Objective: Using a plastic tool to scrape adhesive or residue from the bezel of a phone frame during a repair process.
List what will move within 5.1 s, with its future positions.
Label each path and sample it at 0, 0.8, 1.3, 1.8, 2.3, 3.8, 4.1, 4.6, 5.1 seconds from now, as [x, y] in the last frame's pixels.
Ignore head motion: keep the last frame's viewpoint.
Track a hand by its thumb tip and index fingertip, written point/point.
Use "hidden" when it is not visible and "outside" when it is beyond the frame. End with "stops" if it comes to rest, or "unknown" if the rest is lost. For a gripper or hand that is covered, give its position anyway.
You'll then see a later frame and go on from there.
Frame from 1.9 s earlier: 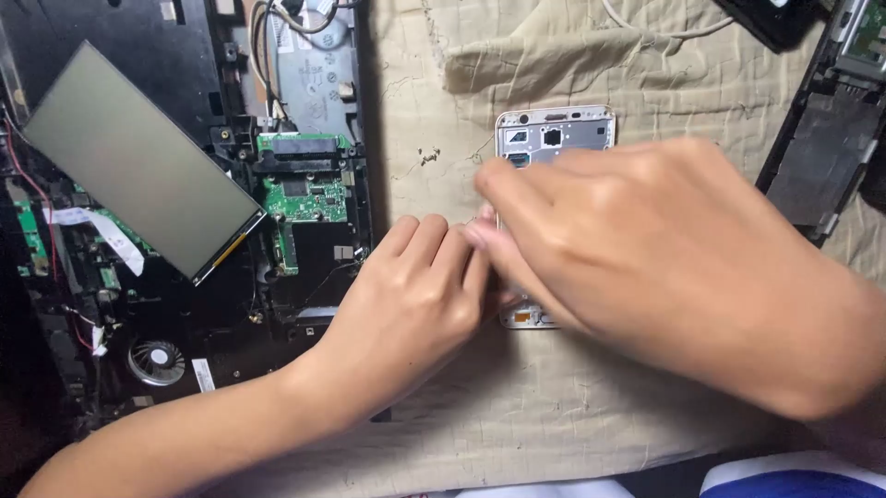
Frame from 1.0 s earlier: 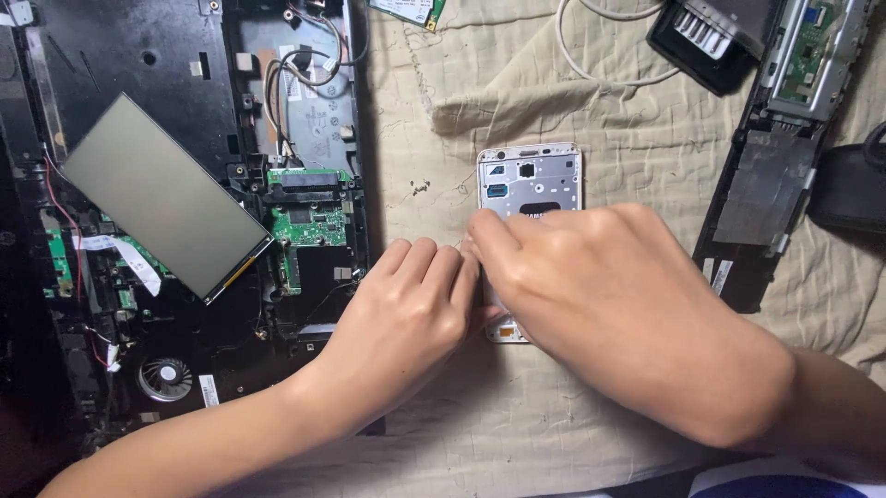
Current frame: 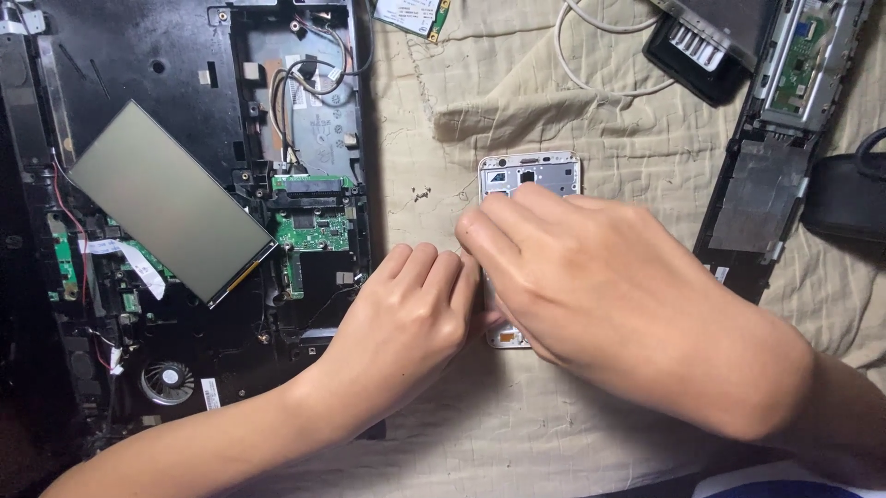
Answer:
white precision screwdriver: hidden hidden hidden hidden hidden [637, 229] [644, 213] [650, 204] [632, 230]
left hand: [458, 280]/[449, 297] [493, 289]/[453, 292] [445, 279]/[449, 304] [441, 278]/[447, 305] [442, 281]/[448, 301] [417, 172]/[408, 186] [390, 173]/[397, 201] [454, 189]/[423, 215] [490, 235]/[485, 224]
right hand: [508, 264]/[505, 266] [504, 272]/[507, 279] [490, 277]/[489, 255] [528, 281]/[503, 283] [520, 286]/[491, 264] [616, 237]/[631, 211] [626, 212]/[636, 193] [637, 199]/[648, 184] [616, 234]/[630, 217]

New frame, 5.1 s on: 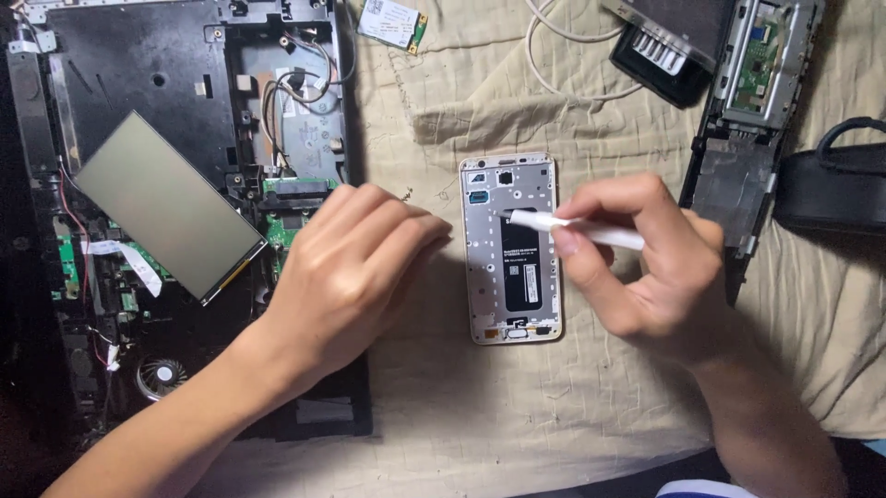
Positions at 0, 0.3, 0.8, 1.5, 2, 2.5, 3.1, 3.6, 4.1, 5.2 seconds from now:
white precision screwdriver: [576, 228] [555, 260] [548, 269] [508, 286] [504, 285] [494, 275] [564, 265] [633, 233] [623, 223] [619, 220]
left hand: [444, 235]/[439, 225] [454, 265]/[452, 263] [445, 264]/[448, 265] [445, 268]/[439, 275] [443, 272]/[437, 278] [441, 262]/[433, 261] [468, 280]/[455, 221] [503, 369]/[525, 294] [509, 352]/[529, 328] [501, 341]/[530, 323]
right hand: [561, 232]/[573, 215] [548, 266]/[539, 250] [547, 277]/[535, 262] [536, 317]/[517, 298] [534, 305]/[519, 291] [528, 288]/[511, 274] [564, 270]/[554, 252] [614, 215]/[606, 209] [605, 203]/[601, 198] [577, 208]/[606, 220]

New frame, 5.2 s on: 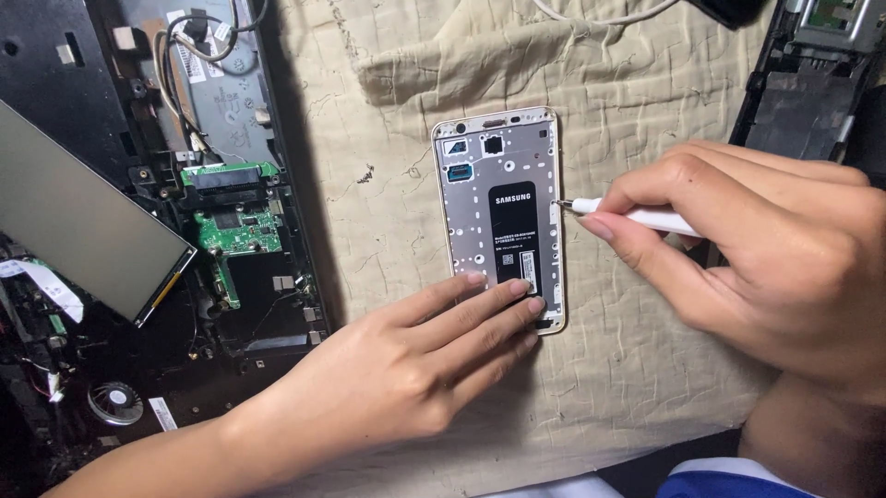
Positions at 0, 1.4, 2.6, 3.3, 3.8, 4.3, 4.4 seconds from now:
white precision screwdriver: [645, 217] [616, 212] [614, 230] [608, 227] [615, 227] [625, 216] [624, 216]
right hand: [587, 200]/[627, 216] [606, 201]/[600, 194] [620, 231]/[609, 219] [559, 261]/[565, 177] [615, 216]/[611, 208] [588, 201]/[600, 202] [588, 196]/[598, 206]

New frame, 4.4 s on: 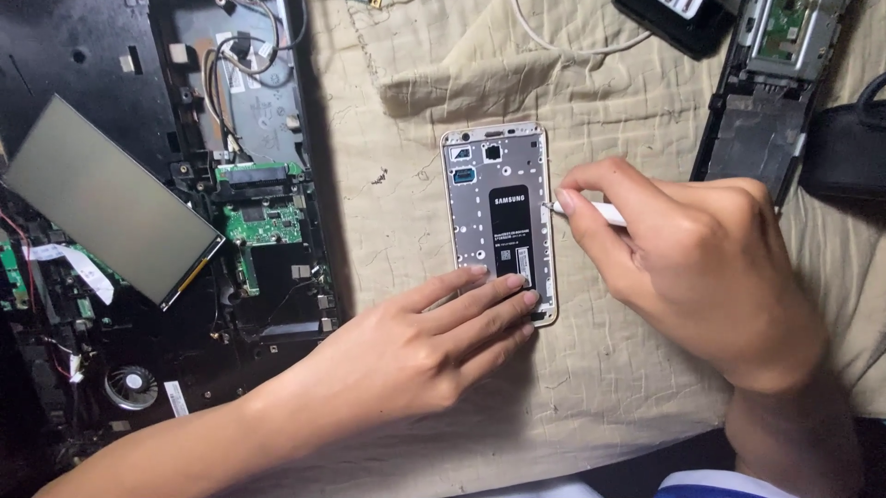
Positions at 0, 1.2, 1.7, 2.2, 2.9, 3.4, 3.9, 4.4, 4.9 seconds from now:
white precision screwdriver: [601, 212] [589, 209] [619, 190] [599, 226] [601, 220] [615, 211] [608, 219] [494, 276] [501, 298]
left hand: [485, 345]/[527, 324] [475, 351]/[519, 322] [461, 361]/[524, 332] [346, 173]/[336, 176] [324, 164]/[333, 175] [362, 141]/[338, 157] [441, 209]/[371, 222] [444, 301]/[426, 294] [399, 249]/[388, 293]
right hand: [570, 195]/[579, 203] [571, 202]/[566, 196] [598, 183]/[586, 157] [575, 208]/[574, 192] [571, 199]/[565, 184] [592, 190]/[585, 169] [579, 194]/[574, 183] [523, 298]/[519, 271] [512, 306]/[504, 288]

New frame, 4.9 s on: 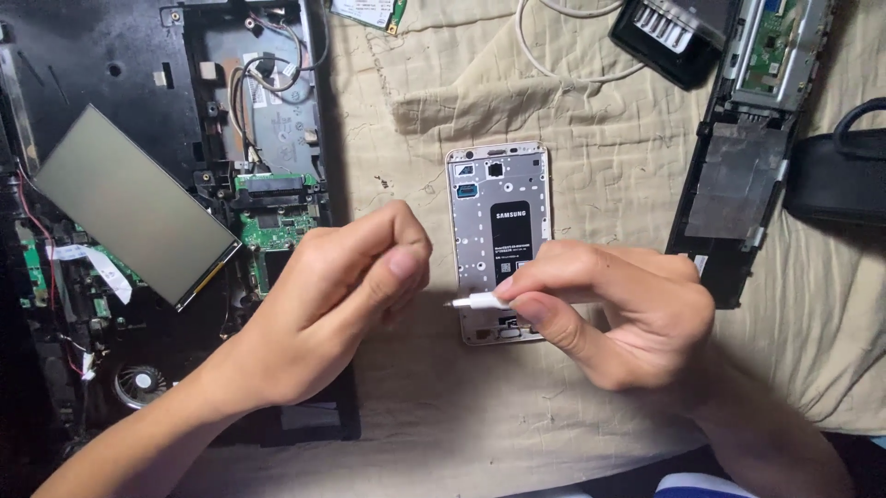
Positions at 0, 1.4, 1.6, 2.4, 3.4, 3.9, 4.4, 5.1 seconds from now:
white precision screwdriver: [507, 299] [468, 282] [468, 283] [469, 280] [468, 288] [472, 285] [491, 286] [609, 253]
left hand: [413, 249]/[400, 291] [431, 254]/[416, 276] [436, 255]/[419, 279] [438, 252]/[421, 277] [433, 261]/[414, 288] [433, 272]/[422, 291] [432, 289]/[440, 261] [475, 284]/[480, 282]
right hand: [517, 306]/[510, 290] [487, 301]/[493, 275] [489, 303]/[489, 272] [487, 301]/[488, 272] [481, 308]/[480, 274] [488, 306]/[479, 270] [516, 295]/[505, 278] [583, 235]/[603, 239]

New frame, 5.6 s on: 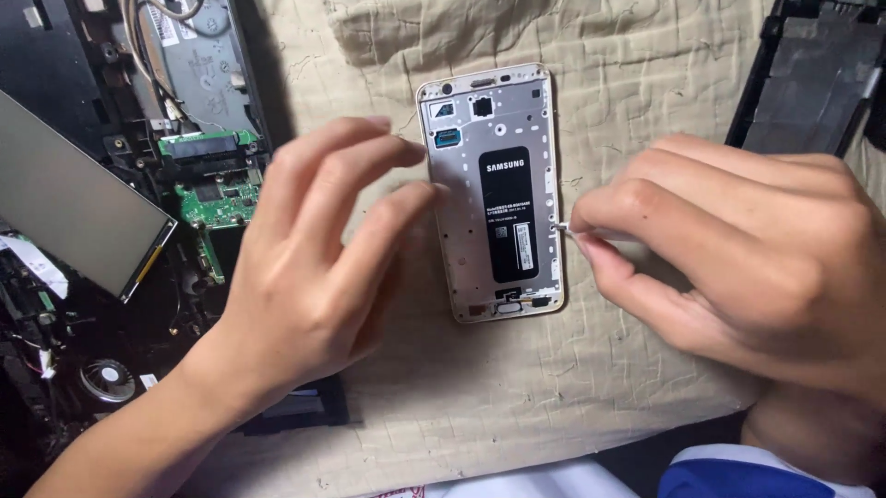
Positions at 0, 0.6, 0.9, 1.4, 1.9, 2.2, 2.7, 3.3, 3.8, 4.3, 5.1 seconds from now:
white precision screwdriver: [579, 231] [581, 221] [585, 221] [583, 225] [589, 231] [592, 235] [597, 231] [586, 231] [587, 229] [622, 228] [641, 219]
left hand: [401, 204]/[419, 178] [486, 310]/[533, 252] [487, 307]/[534, 251] [483, 307]/[534, 255] [480, 313]/[543, 257] [483, 317]/[541, 258] [481, 309]/[538, 259] [480, 310]/[539, 258] [487, 311]/[534, 259] [478, 300]/[532, 256] [485, 310]/[534, 259]
right hand: [581, 205]/[593, 232] [587, 193]/[595, 217] [586, 193]/[592, 216] [615, 231]/[604, 215] [596, 231]/[575, 209] [622, 237]/[597, 229] [576, 234]/[582, 198] [604, 235]/[577, 205] [595, 235]/[588, 216] [602, 248]/[601, 214] [605, 233]/[590, 206]

